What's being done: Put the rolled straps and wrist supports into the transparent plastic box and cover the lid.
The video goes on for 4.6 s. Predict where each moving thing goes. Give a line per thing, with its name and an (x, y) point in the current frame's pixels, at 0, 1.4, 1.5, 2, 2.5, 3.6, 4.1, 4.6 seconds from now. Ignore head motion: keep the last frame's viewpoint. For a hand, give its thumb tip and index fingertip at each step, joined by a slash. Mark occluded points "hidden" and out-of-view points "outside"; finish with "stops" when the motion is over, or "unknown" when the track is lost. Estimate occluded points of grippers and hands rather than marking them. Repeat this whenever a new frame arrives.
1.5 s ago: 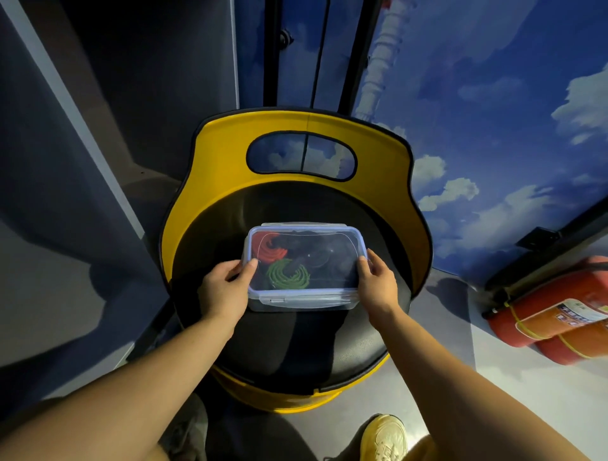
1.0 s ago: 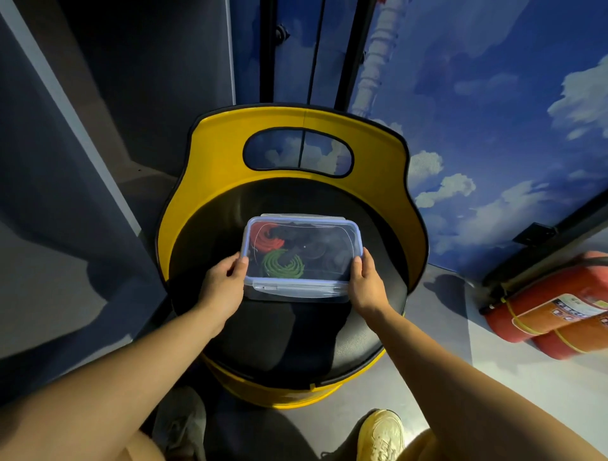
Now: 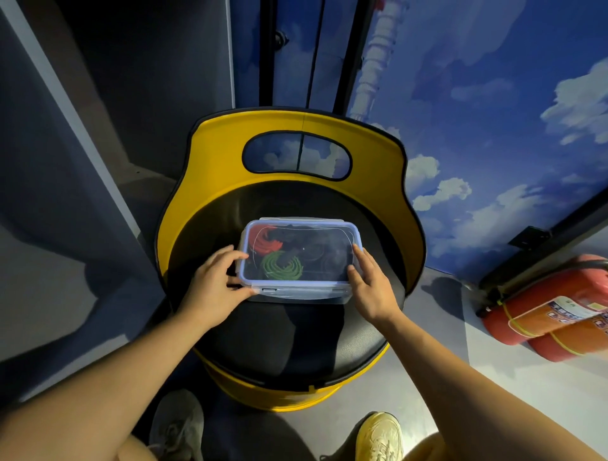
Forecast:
left hand: (254, 292)/(247, 255) (267, 283)/(250, 252) (273, 289)/(252, 251) (273, 294)/(267, 256) (281, 289)/(255, 237) (250, 216)/(254, 226) (251, 215)/(255, 223) (248, 219)/(242, 225)
right hand: (351, 265)/(355, 244) (328, 281)/(350, 243) (324, 290)/(350, 243) (322, 291)/(348, 246) (322, 290)/(350, 242) (348, 221)/(346, 230) (347, 224)/(342, 232) (350, 224)/(354, 237)

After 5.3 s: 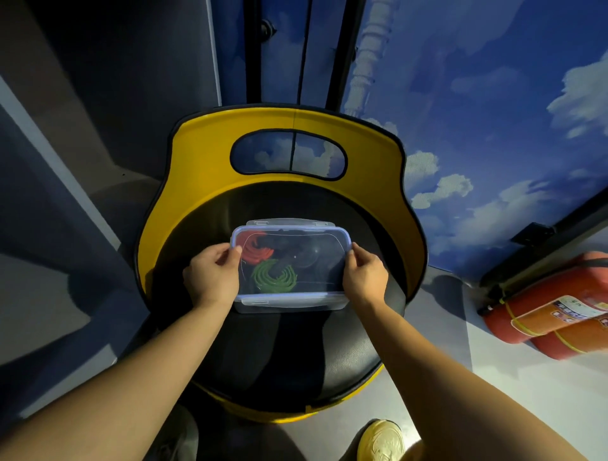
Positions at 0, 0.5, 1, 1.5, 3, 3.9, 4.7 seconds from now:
clear plastic box with blue-rimmed lid: (291, 264) (290, 276) (289, 272) (289, 264) (288, 258) (284, 256) (287, 261)
left hand: (237, 245)/(228, 244) (234, 274)/(226, 260) (265, 312)/(237, 260) (265, 302)/(235, 261) (272, 279)/(267, 245) (251, 285)/(228, 249) (252, 296)/(273, 266)
right hand: (351, 248)/(347, 245) (352, 273)/(349, 268) (315, 316)/(351, 261) (317, 301)/(348, 256) (313, 283)/(332, 286) (336, 265)/(347, 249) (329, 289)/(315, 263)

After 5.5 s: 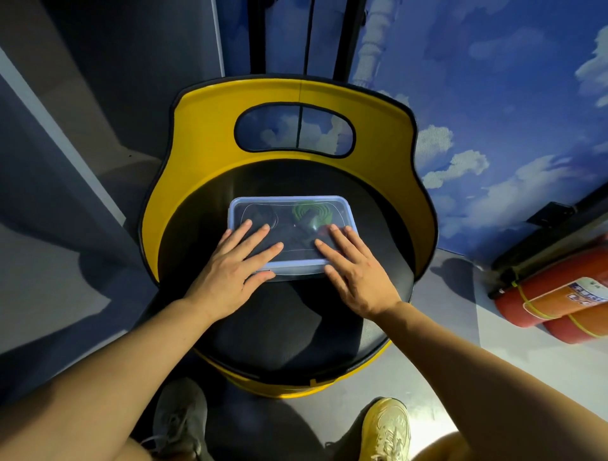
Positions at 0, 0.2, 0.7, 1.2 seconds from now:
left hand: (270, 269)/(278, 241) (271, 267)/(277, 241) (266, 269)/(229, 220) (263, 260)/(244, 228)
right hand: (326, 265)/(322, 237) (327, 262)/(328, 234) (324, 269)/(351, 223) (323, 260)/(348, 229)

